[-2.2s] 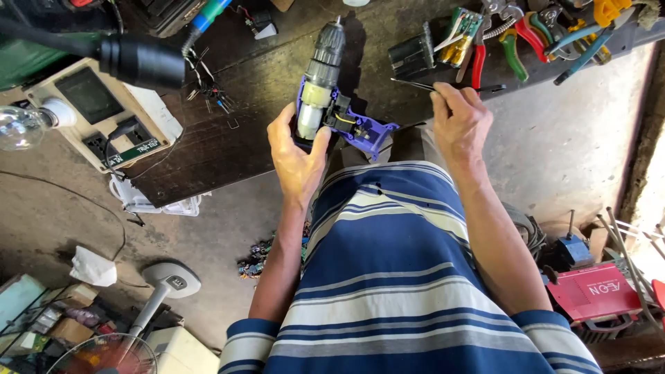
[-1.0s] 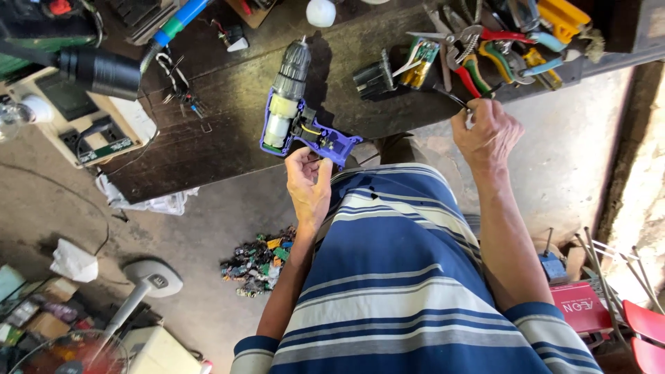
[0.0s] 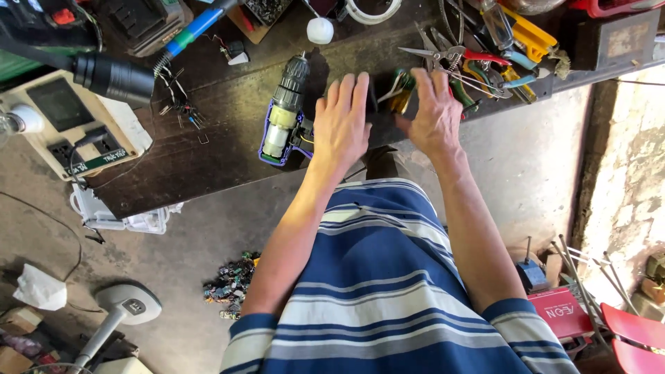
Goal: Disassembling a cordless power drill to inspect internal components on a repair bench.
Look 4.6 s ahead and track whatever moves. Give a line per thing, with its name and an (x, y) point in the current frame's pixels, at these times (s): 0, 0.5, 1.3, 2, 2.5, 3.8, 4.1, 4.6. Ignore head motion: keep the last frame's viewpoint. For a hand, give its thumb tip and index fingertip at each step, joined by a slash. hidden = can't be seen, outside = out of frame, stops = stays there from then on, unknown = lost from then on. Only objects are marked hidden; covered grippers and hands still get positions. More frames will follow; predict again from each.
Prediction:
black battery holder with wired circuit board: (384, 93) (382, 122) (377, 134) (378, 125) (373, 128) (378, 110) stops
left hand: (366, 126)/(364, 75) (371, 153)/(367, 112) (298, 162)/(305, 129) (332, 144)/(330, 126) (332, 136)/(334, 132) (294, 144)/(267, 127) (301, 134)/(278, 123) (305, 129)/(272, 126)
right hand: (391, 117)/(415, 71) (382, 147)/(408, 96) (370, 156)/(371, 133) (368, 146)/(375, 122) (368, 154)/(373, 111) (325, 145)/(319, 105) (328, 136)/(306, 97) (318, 125)/(306, 102)

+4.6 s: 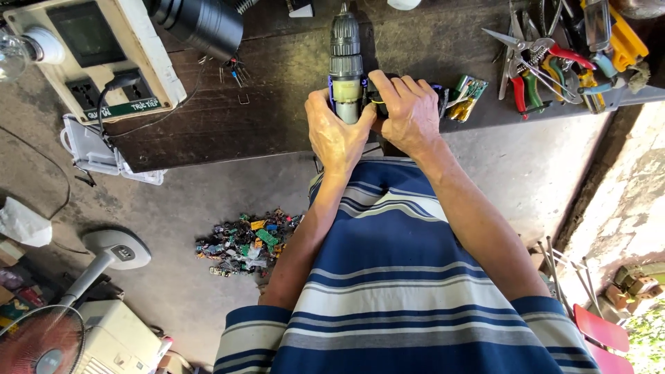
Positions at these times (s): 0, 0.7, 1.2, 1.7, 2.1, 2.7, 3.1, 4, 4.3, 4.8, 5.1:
right hand: (381, 103)/(376, 74) (375, 104)/(375, 78) (375, 105)/(374, 81) (375, 106)/(374, 76) (384, 106)/(375, 74) (385, 106)/(376, 71) (386, 105)/(377, 71) (374, 107)/(374, 78) (374, 105)/(374, 79) (380, 119)/(375, 71) (392, 107)/(375, 63)

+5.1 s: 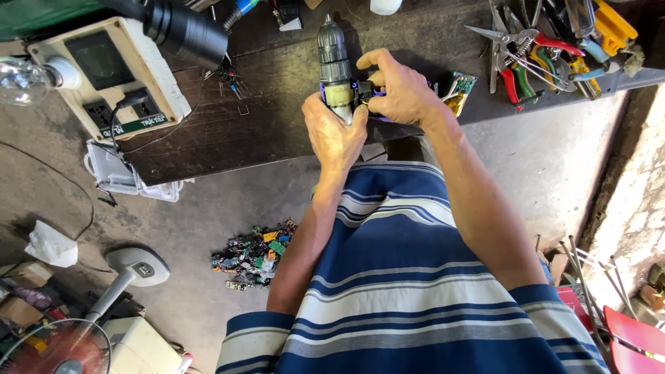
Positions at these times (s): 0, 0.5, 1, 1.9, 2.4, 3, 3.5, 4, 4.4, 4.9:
right hand: (380, 107)/(361, 67) (357, 97)/(361, 69) (363, 97)/(364, 80) (370, 106)/(367, 82) (371, 115)/(364, 80) (371, 109)/(364, 81) (369, 110)/(365, 87) (370, 111)/(365, 90) (376, 103)/(367, 80) (375, 103)/(365, 83)

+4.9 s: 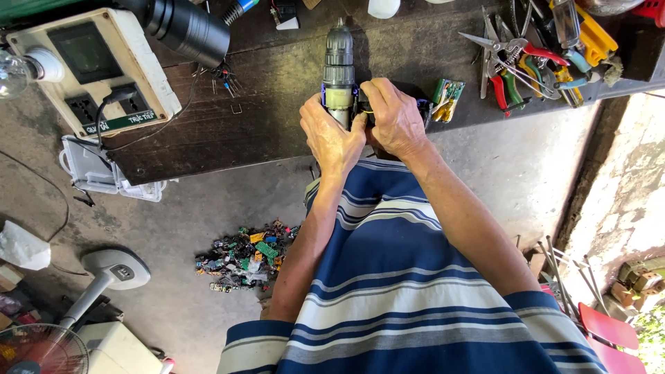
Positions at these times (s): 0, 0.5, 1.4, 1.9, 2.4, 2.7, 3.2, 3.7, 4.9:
right hand: (370, 107)/(362, 87) (365, 113)/(362, 93) (370, 110)/(363, 88) (365, 113)/(363, 95) (364, 114)/(363, 85) (356, 121)/(363, 84) (379, 111)/(361, 83) (374, 114)/(363, 85) (371, 112)/(363, 84)

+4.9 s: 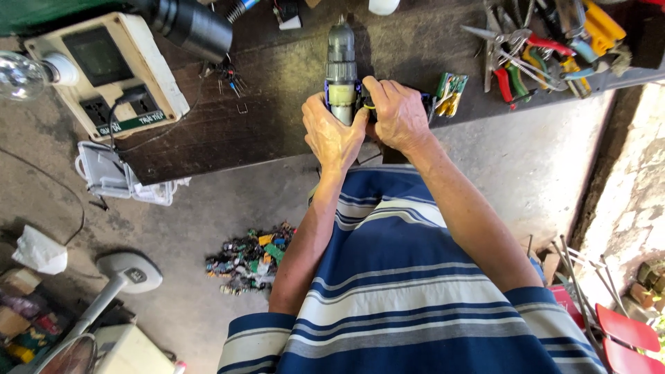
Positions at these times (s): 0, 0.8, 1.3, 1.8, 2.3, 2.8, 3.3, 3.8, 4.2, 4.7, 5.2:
left hand: (365, 114)/(327, 99) (321, 169)/(313, 163) (396, 173)/(386, 163) (394, 195)/(388, 185) (377, 172)/(374, 162) (379, 158)/(375, 150) (321, 173)/(322, 165) (349, 141)/(333, 115) (351, 135)/(335, 110) (348, 133)/(336, 113) (287, 164)/(287, 160)
right hand: (374, 108)/(365, 81) (463, 167)/(467, 158) (456, 165)/(461, 158) (421, 148)/(423, 145) (407, 140)/(405, 130) (388, 144)/(388, 137) (376, 155)/(374, 151) (358, 164)/(361, 162) (350, 149)/(350, 146) (355, 150)/(349, 149) (385, 161)/(388, 160)

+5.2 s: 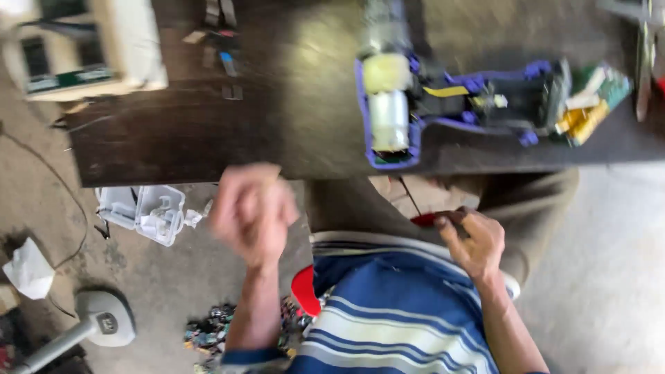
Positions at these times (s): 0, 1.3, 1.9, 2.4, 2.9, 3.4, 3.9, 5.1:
purple drill housing half: hidden hidden (383, 196) (426, 237) (432, 181) (454, 149) (459, 97) (455, 111)
left hand: (274, 183)/(276, 175) (385, 158)/(370, 160) (379, 218)/(379, 220) (370, 274)/(384, 252) (377, 239)/(326, 131) (401, 200)/(350, 93) (412, 160)/(373, 31) (412, 160)/(372, 39)
right hand: (439, 222)/(444, 221) (412, 154)/(427, 163) (453, 170)/(463, 181) (478, 268)/(502, 212) (472, 221)/(502, 233) (510, 191)/(519, 211) (539, 133)/(566, 135) (521, 154)/(558, 160)

